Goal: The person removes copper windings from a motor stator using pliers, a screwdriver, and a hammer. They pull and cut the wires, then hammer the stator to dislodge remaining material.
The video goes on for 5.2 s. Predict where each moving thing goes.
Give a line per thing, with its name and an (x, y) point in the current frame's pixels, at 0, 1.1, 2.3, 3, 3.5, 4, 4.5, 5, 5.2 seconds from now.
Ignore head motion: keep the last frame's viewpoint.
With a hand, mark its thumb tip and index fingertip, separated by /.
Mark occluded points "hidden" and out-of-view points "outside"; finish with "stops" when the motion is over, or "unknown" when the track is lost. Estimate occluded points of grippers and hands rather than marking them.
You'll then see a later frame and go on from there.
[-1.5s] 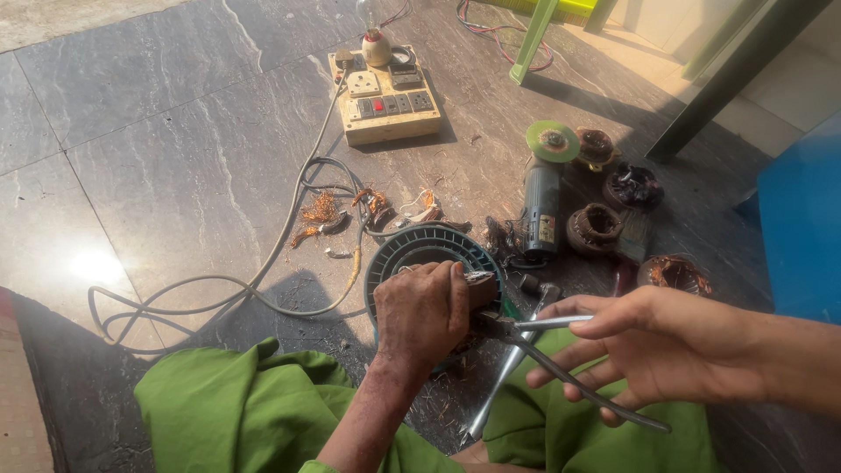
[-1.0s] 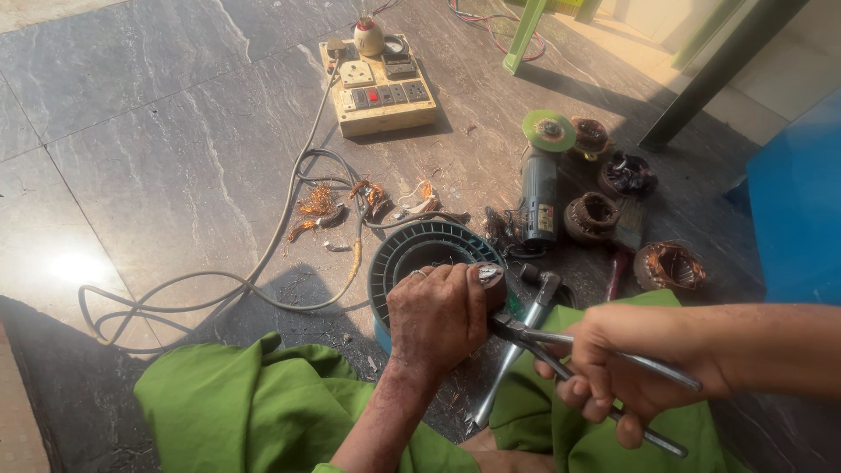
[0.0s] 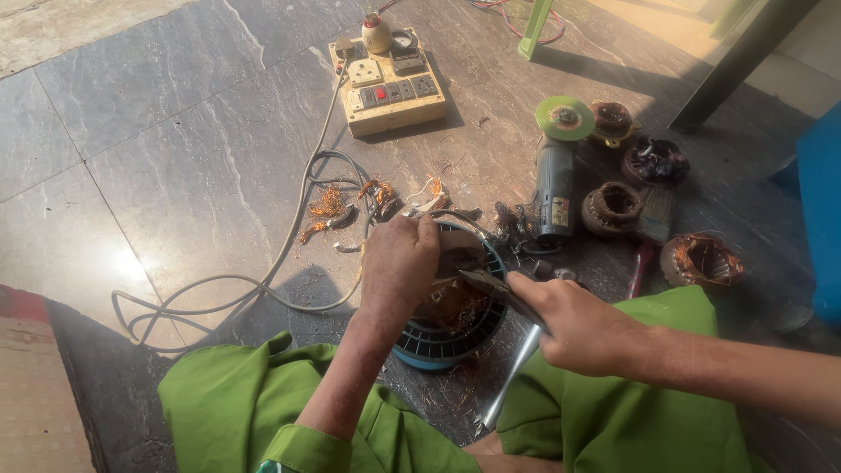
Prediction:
metal pliers: (510, 297) (496, 230) (524, 320) (534, 297) (506, 283) (518, 254) (529, 279) (571, 333) (573, 333)
motor stator with cut windings: (449, 260) (454, 236) (452, 241) (457, 243) (453, 241) (456, 247) (463, 241) (469, 264) (465, 237)
left hand: (426, 215)/(432, 250) (410, 194)/(418, 225) (431, 212)/(430, 241) (443, 209)/(438, 237) (447, 196)/(441, 234) (462, 200)/(454, 234) (454, 193)/(449, 235) (451, 233)/(451, 268) (450, 225)/(446, 252)
right hand: (550, 332)/(508, 266) (497, 227)/(493, 221) (559, 333)/(520, 320) (543, 293)/(530, 289) (527, 314)/(514, 302) (556, 265)/(543, 260) (561, 312)/(544, 302) (582, 391)/(576, 365) (582, 384)/(574, 359)

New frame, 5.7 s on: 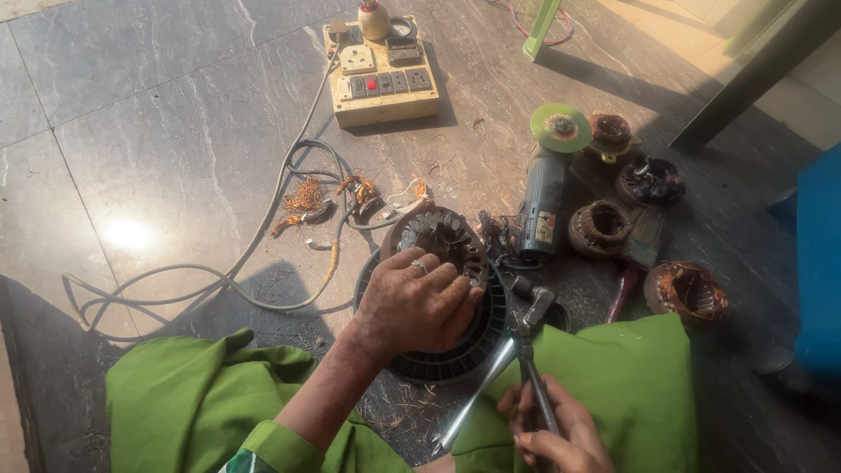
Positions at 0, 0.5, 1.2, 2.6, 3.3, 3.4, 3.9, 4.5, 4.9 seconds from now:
metal pliers: (531, 372) (554, 389) (609, 371) (586, 317) (593, 321) stops
motor stator with cut windings: (436, 250) (433, 277) (438, 282) (442, 292) (447, 290) (445, 288) (440, 292) (448, 286) (455, 278)
green-handled screwdriver: hidden hidden hidden hidden hidden hidden hidden (677, 325) (600, 323)
left hand: (474, 288)/(447, 303) (448, 255)/(434, 201) (457, 233)/(463, 222) (429, 226)/(439, 231) (436, 230)/(442, 221) (433, 232)/(439, 223) (426, 234)/(435, 225) (437, 227)/(445, 221) (442, 221)/(451, 216)
right hand: (532, 438)/(525, 404) (541, 425)/(531, 392) (569, 325)/(561, 317) (560, 273)/(555, 274) (500, 301)/(515, 319) (501, 297)/(521, 310) (487, 282)/(497, 277) (742, 301)/(751, 285) (641, 287)/(649, 265)

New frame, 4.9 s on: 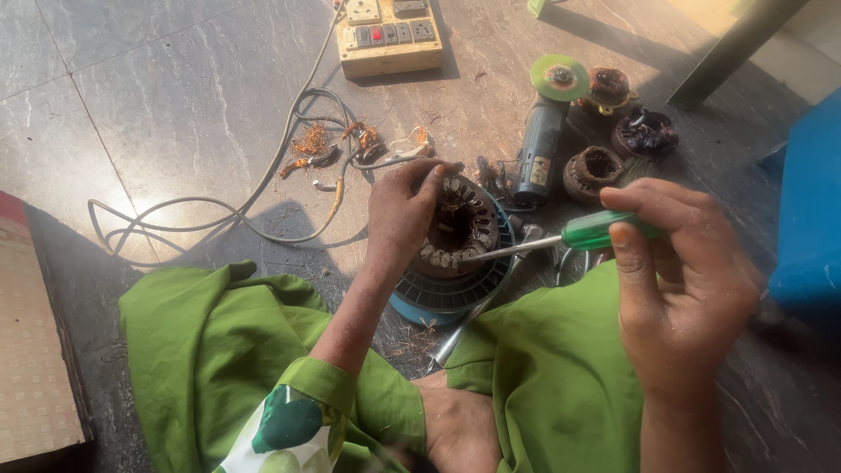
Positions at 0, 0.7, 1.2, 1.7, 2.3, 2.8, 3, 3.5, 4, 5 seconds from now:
motor stator with cut windings: (452, 226) (454, 223) (452, 234) (459, 231) (453, 235) (463, 244) (464, 245) (451, 251) (443, 238) (440, 235)
green-handled screwdriver: (568, 238) (552, 248) (534, 250) (557, 281) (572, 269) (574, 266) (570, 276) (562, 253) (543, 251) (514, 208)
left hand: (441, 170)/(450, 167) (444, 169)/(456, 168) (454, 182)/(466, 152) (448, 174)/(456, 166) (428, 183)/(437, 180) (452, 221)/(470, 213) (446, 224)/(469, 210) (482, 253)/(494, 237) (472, 287)/(475, 271) (458, 274)/(462, 261)
right hand: (611, 215)/(619, 194) (533, 245)/(601, 212) (514, 241)/(574, 209) (535, 276)/(617, 258) (550, 260)/(638, 240) (548, 262)/(633, 241) (548, 277)/(635, 251) (539, 249)/(623, 217) (517, 255)/(591, 210) (517, 255)/(526, 245)

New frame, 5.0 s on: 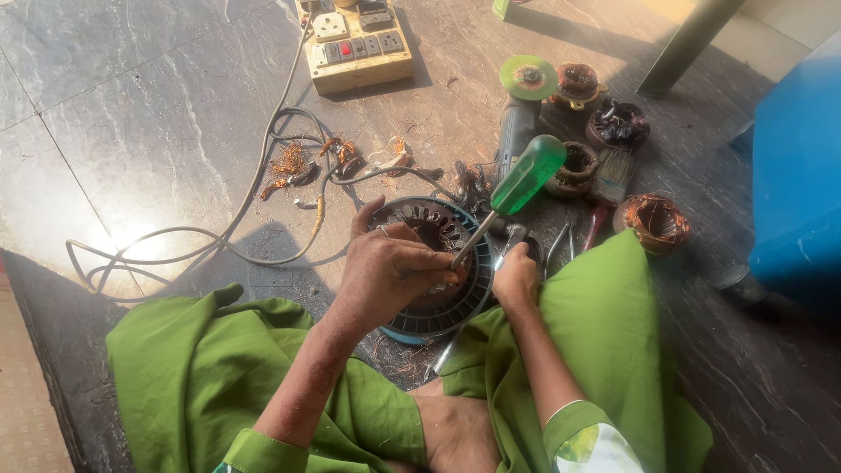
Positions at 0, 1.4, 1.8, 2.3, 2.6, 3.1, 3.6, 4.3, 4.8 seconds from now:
motor stator with cut windings: (428, 242) (431, 237) (426, 235) (430, 239) (429, 237) (427, 234) (424, 234) (408, 235) (408, 235)
green-handled screwdriver: (499, 208) (502, 224) (507, 219) (506, 221) (508, 234) (490, 256) (487, 253) (492, 266) (457, 252)
steel claw hammer: (486, 296) (696, 186) (699, 201) (712, 209) (696, 250) (685, 289) (675, 296) (684, 305) outside
left hand: (450, 279)/(453, 266) (451, 276)/(456, 264) (450, 273)/(452, 264) (449, 276)/(455, 265) (450, 279)/(455, 272) (442, 280)/(447, 274) (442, 277)/(448, 269) (473, 275)/(498, 237) (439, 262)/(460, 230)
right hand: (508, 257)/(516, 245) (704, 222)/(683, 171) (690, 230)/(682, 176) (708, 246)/(700, 192) (695, 281)/(687, 231) (681, 319)/(685, 271) (665, 323)/(672, 265) (673, 331)/(681, 266) (774, 295)/(784, 239)

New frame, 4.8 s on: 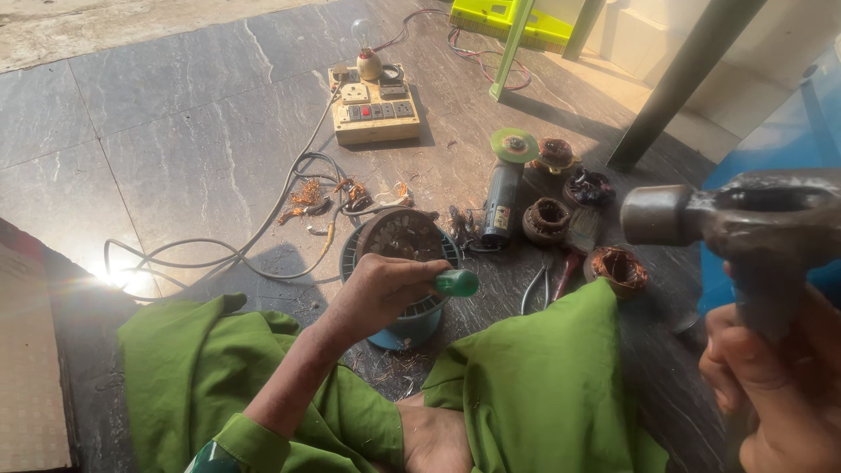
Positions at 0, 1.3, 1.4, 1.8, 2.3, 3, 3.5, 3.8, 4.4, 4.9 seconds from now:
motor stator with cut windings: (401, 244) (397, 247) (402, 253) (395, 254) (388, 258) (398, 258) stops
green-handled screwdriver: (447, 282) (366, 208) (382, 220) (373, 208) (342, 225) (401, 190) (419, 197) (420, 197) (435, 200) (447, 215)
steel claw hammer: (769, 296) (505, 315) (502, 320) (491, 357) (487, 372) (485, 373) (486, 374) (486, 373) (490, 363) (589, 178)
left hand: (430, 290)/(451, 262) (410, 244)/(363, 192) (412, 253)/(375, 210) (398, 243)/(370, 223) (373, 245)/(352, 244) (401, 197)/(412, 186) (429, 203)/(428, 175) (431, 206)/(431, 174) (440, 214)/(442, 189) (448, 237)/(452, 221)
right hand: (704, 320)/(710, 275) (491, 311)/(487, 299) (486, 316)/(483, 309) (472, 348)/(471, 338) (469, 360)/(468, 347) (467, 361)/(466, 350) (464, 357)/(464, 348) (464, 355)/(464, 346) (479, 330)/(471, 331) (590, 220)/(589, 179)

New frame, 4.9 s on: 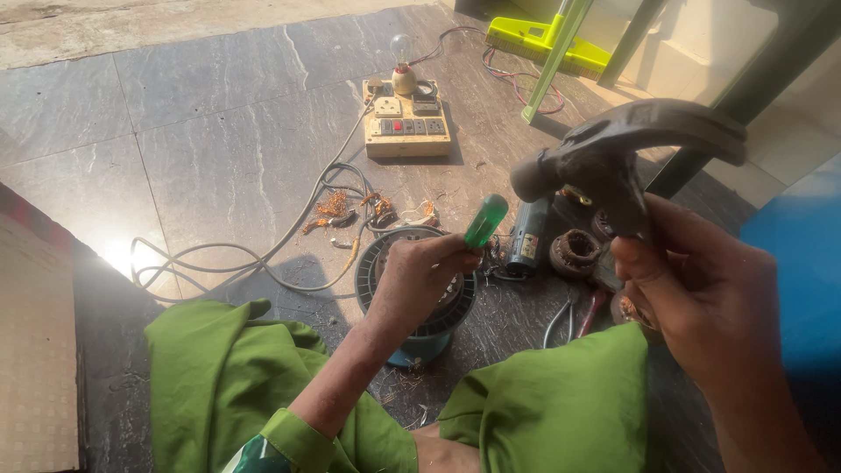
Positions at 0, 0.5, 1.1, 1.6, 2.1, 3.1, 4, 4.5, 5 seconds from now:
green-handled screwdriver: (473, 239) (478, 250) (474, 253) (483, 262) (488, 268) (485, 269) (392, 244) (466, 289) (477, 287)
steel claw hammer: (628, 217) (629, 226) (787, 117) (601, 234) (698, 191) (740, 298) (531, 366) (586, 412) (580, 416)
left hand: (472, 262)/(478, 245) (471, 269)/(477, 257) (469, 270)/(478, 257) (477, 283)/(484, 270) (477, 286)/(488, 273) (488, 288)/(492, 271) (421, 283)/(425, 262) (476, 308)/(481, 291) (483, 301)/(489, 282)
right hand: (626, 261)/(627, 218) (632, 271)/(630, 214) (693, 245)/(712, 174) (604, 261)/(609, 180) (674, 246)/(684, 185) (725, 300)/(706, 269) (521, 368)/(519, 345) (585, 398)/(577, 377) (580, 409)/(572, 385)

